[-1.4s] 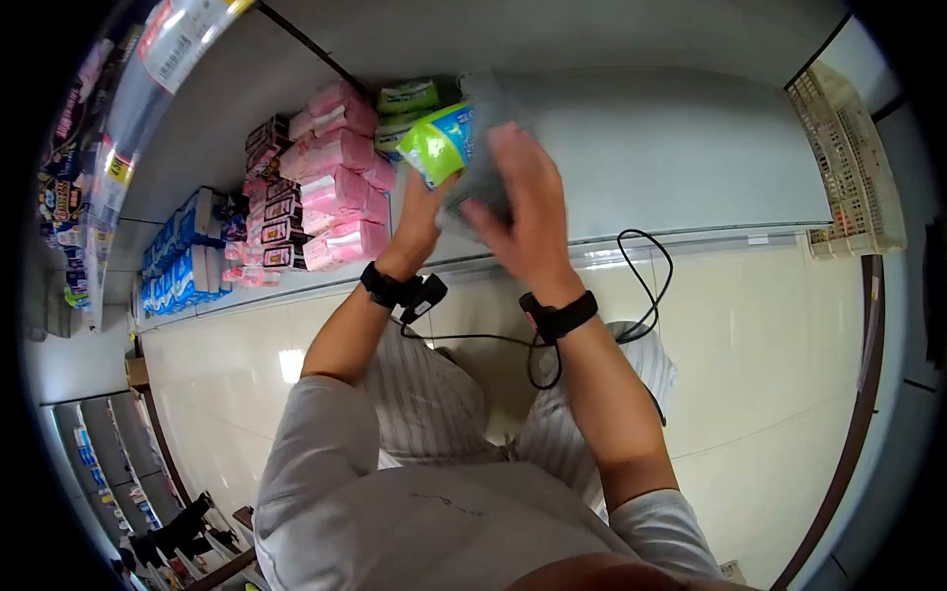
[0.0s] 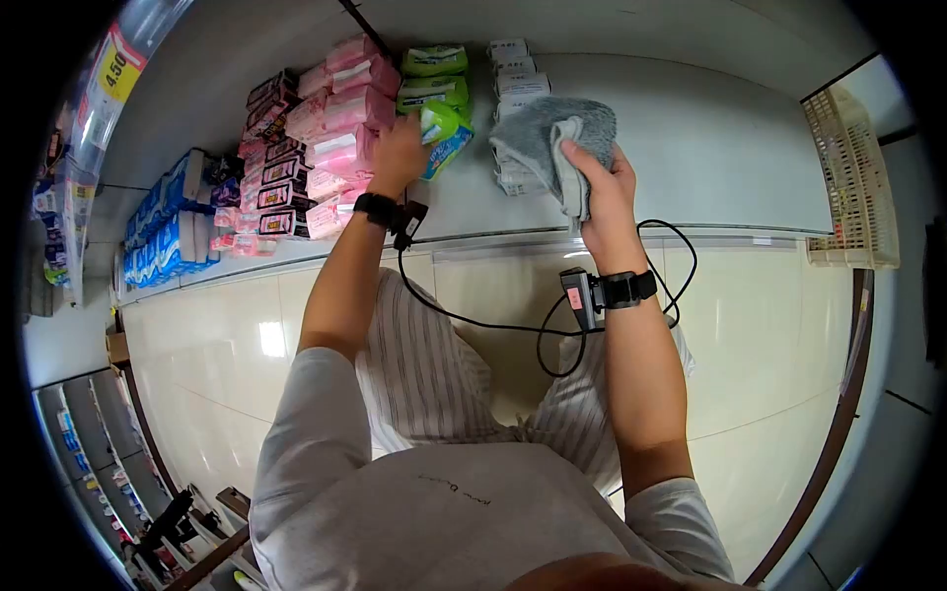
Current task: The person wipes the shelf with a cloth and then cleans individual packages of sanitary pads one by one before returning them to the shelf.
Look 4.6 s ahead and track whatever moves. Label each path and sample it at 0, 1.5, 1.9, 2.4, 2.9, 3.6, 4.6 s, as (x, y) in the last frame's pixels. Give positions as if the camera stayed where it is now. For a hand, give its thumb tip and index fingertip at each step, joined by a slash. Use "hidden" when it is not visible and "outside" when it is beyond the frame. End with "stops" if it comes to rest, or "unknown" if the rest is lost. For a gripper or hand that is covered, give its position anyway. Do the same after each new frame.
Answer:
gray cleaning cloth: (555, 145) (603, 140) (541, 141) (598, 157) (556, 165) (591, 150) (618, 150)
green sanitary pad pack: (432, 93) (545, 114) (509, 105) (559, 179) (568, 89) (463, 105) (470, 89)
left hand: (433, 136)/(415, 110) (503, 87)/(496, 67) (479, 76)/(497, 88) (531, 152)/(543, 123) (510, 99)/(478, 62) (457, 111)/(456, 80) (421, 62)/(419, 55)
right hand: (564, 143)/(573, 128) (571, 148)/(610, 114) (534, 209)/(516, 150) (616, 143)/(589, 131) (601, 143)/(570, 131) (646, 139)/(614, 120) (676, 148)/(639, 124)

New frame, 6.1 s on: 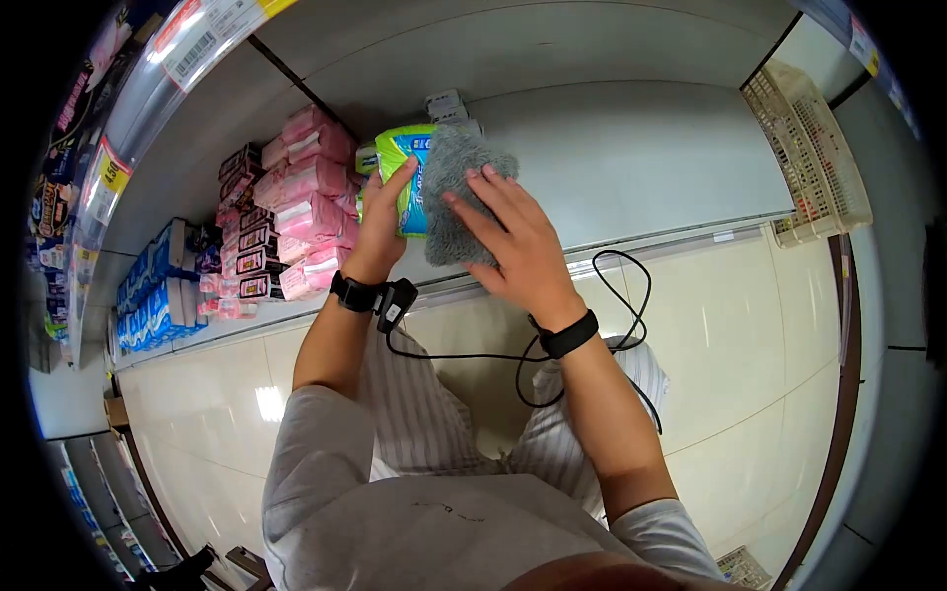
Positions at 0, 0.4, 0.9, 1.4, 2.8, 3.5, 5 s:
gray cleaning cloth: (462, 189) (499, 208) (480, 229) (545, 193) (524, 199) (540, 197) (419, 231)
green sanitary pad pack: (405, 177) (451, 231) (426, 161) (411, 223) (409, 228) (417, 227) (383, 231)
left hand: (410, 158)/(414, 145) (471, 232)/(472, 183) (441, 181)/(387, 130) (407, 237)/(413, 198) (422, 190)/(375, 166) (433, 208)/(368, 175) (331, 255)/(325, 241)
right hand: (470, 256)/(452, 192) (482, 209)/(510, 150) (510, 178)/(480, 186) (577, 170)/(548, 166) (554, 172)/(522, 171) (571, 169)/(541, 163) (423, 205)/(428, 200)

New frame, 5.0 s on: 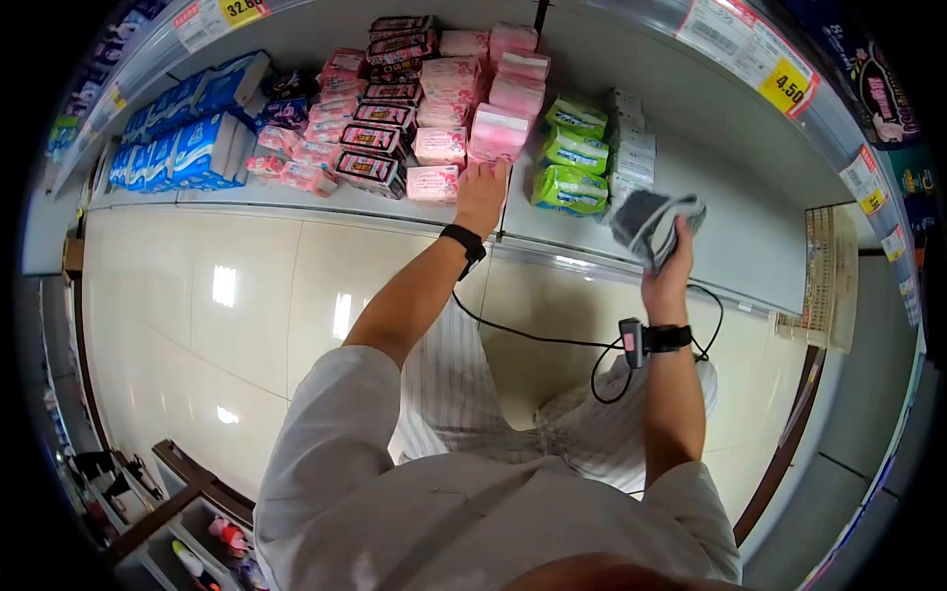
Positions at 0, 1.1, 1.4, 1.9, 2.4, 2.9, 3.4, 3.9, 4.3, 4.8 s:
gray cleaning cloth: (654, 225) (662, 261) (646, 247) (637, 229) (624, 215) (600, 184) (566, 209) (607, 195) (589, 183) (624, 180)
pink sanitary pad pack: (485, 177) (648, 314) (651, 302) (533, 212) (565, 214) stops
pink sanitary pad pack: (499, 133) (499, 133) (499, 133) (499, 133) (502, 134) (527, 141) (528, 191) (563, 183) (557, 179) (522, 170)
left hand: (494, 179)/(497, 163) (621, 306)/(653, 286) (612, 293)/(649, 271) (503, 212)/(524, 185) (520, 152)/(472, 113) (521, 136)/(482, 112) (550, 212)/(550, 175) (561, 211)/(561, 164) (551, 161)/(569, 161) (495, 182)/(511, 143)
right hand: (682, 215)/(666, 205) (672, 241)/(652, 232) (648, 244)/(639, 244) (642, 213)/(641, 206) (632, 199)/(629, 195) (591, 211)/(639, 161) (563, 243)/(579, 175) (612, 192)/(609, 161) (594, 214)/(612, 168) (614, 187)/(644, 169)

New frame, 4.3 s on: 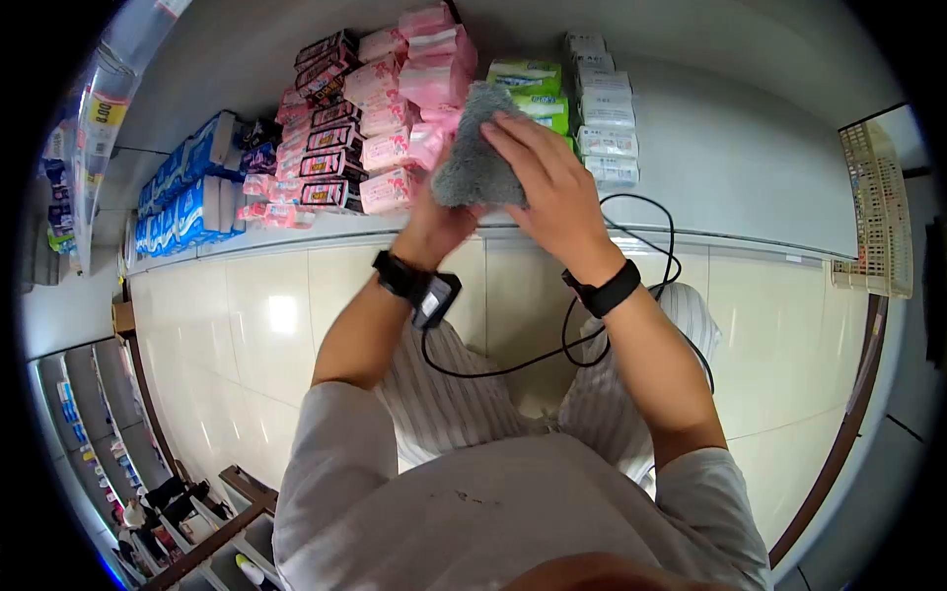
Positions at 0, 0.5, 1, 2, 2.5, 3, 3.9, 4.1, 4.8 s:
gray cleaning cloth: (479, 152) (548, 133) (565, 129) (600, 125) (589, 128) (595, 118) (556, 111) (571, 133) (483, 190)
pink sanitary pad pack: (448, 160) (431, 160) (447, 182) (514, 210) stops
pink sanitary pad pack: (426, 143) (426, 143) (426, 143) (426, 143) (442, 141) (436, 130) (504, 179) (492, 144) (459, 152)
left hand: (450, 139)/(482, 131) (424, 178)/(425, 132) (432, 189)/(425, 147) (512, 220)/(520, 181) (462, 149)/(420, 128) (451, 131)/(403, 105) (494, 222)/(483, 144) (490, 182)/(483, 132) (464, 149)/(478, 145)
right hand: (512, 187)/(491, 125) (533, 145)/(575, 110) (547, 136)/(585, 121) (591, 122)/(608, 120) (580, 124)/(597, 121) (583, 120)/(606, 109) (558, 113)/(508, 121) (570, 109)/(510, 102) (497, 217)/(485, 132)

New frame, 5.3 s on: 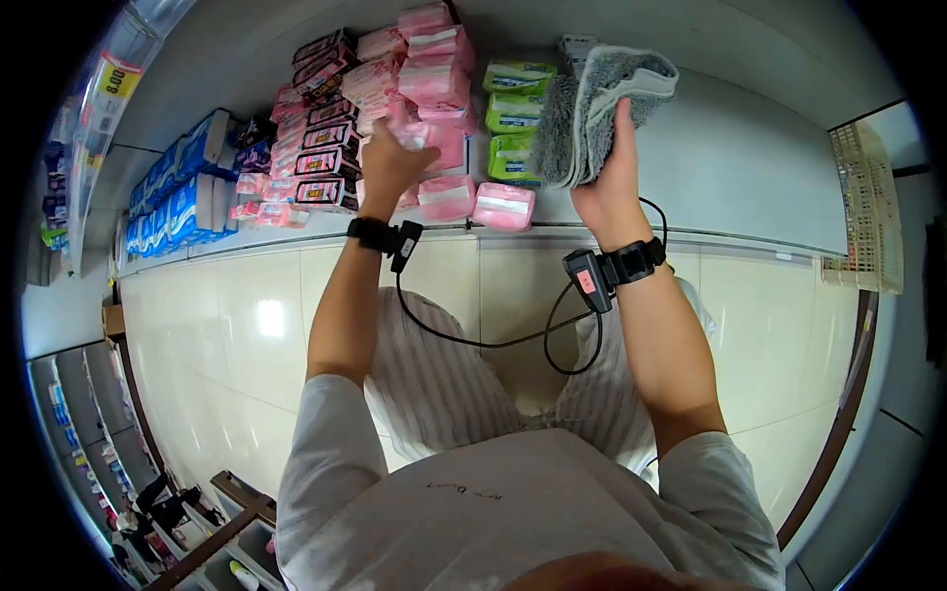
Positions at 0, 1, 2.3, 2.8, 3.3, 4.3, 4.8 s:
gray cleaning cloth: (595, 112) (597, 115) (602, 121) (613, 125) (606, 127) (583, 125) (585, 125)
pink sanitary pad pack: (445, 198) (445, 198) (448, 168) (446, 170) (443, 174) (444, 175) (434, 172)
pink sanitary pad pack: (436, 145) (457, 148) (440, 133) stops
left hand: (434, 147)/(387, 118) (456, 165)/(438, 131) (441, 179)/(445, 141) (445, 187)/(409, 118) (439, 191)/(430, 142) (449, 182)/(436, 128) (477, 224)/(484, 188)
right hand: (628, 96)/(582, 84) (626, 101)/(588, 87) (635, 108)/(592, 91) (647, 111)/(603, 92) (637, 113)/(593, 96) (615, 108)/(575, 93) (617, 109)/(574, 90)

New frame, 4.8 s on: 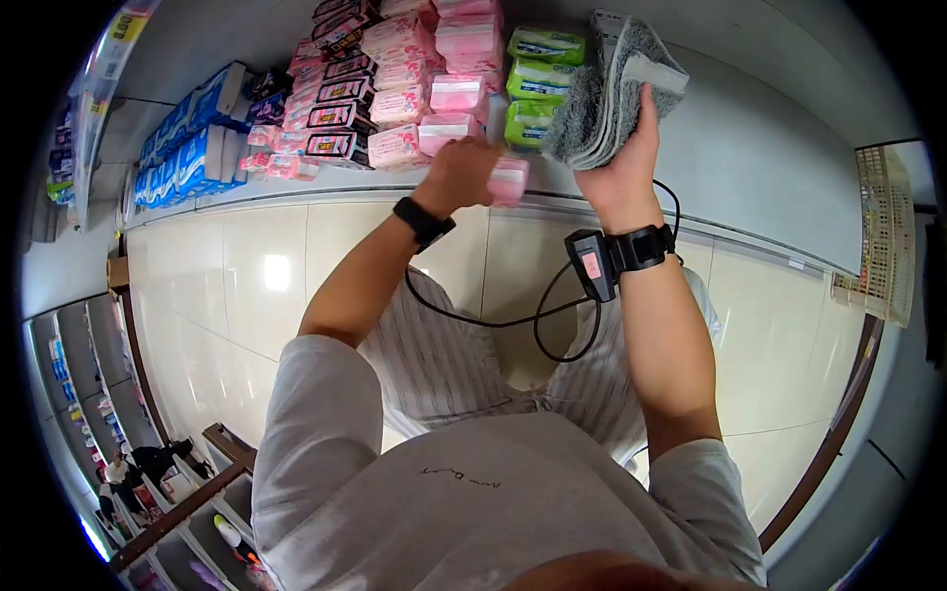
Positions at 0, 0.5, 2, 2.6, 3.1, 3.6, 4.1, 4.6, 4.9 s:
gray cleaning cloth: (611, 96) (605, 96) (634, 100) (509, 137) (593, 98) (609, 73) (582, 84) (594, 89) (595, 89)
pink sanitary pad pack: (503, 179) (455, 175) stops
pink sanitary pad pack: (468, 41) (468, 41) (467, 36) (491, 87) (529, 122) (479, 56) (451, 56) (440, 100) (440, 95)
left hand: (490, 188)/(500, 152) (438, 189)/(451, 146) (492, 48)/(431, 26) (516, 99)/(522, 72) (547, 165)/(525, 86) (457, 48)/(492, 49) (447, 53)/(411, 29) (461, 108)/(419, 64) (457, 84)/(412, 49)
right hand: (646, 84)/(603, 60) (636, 82)/(595, 62) (667, 89)/(628, 68) (503, 153)/(546, 53) (589, 75)/(543, 74) (634, 66)/(625, 47) (567, 88)/(611, 59) (589, 80)/(608, 73) (594, 79)/(612, 75)

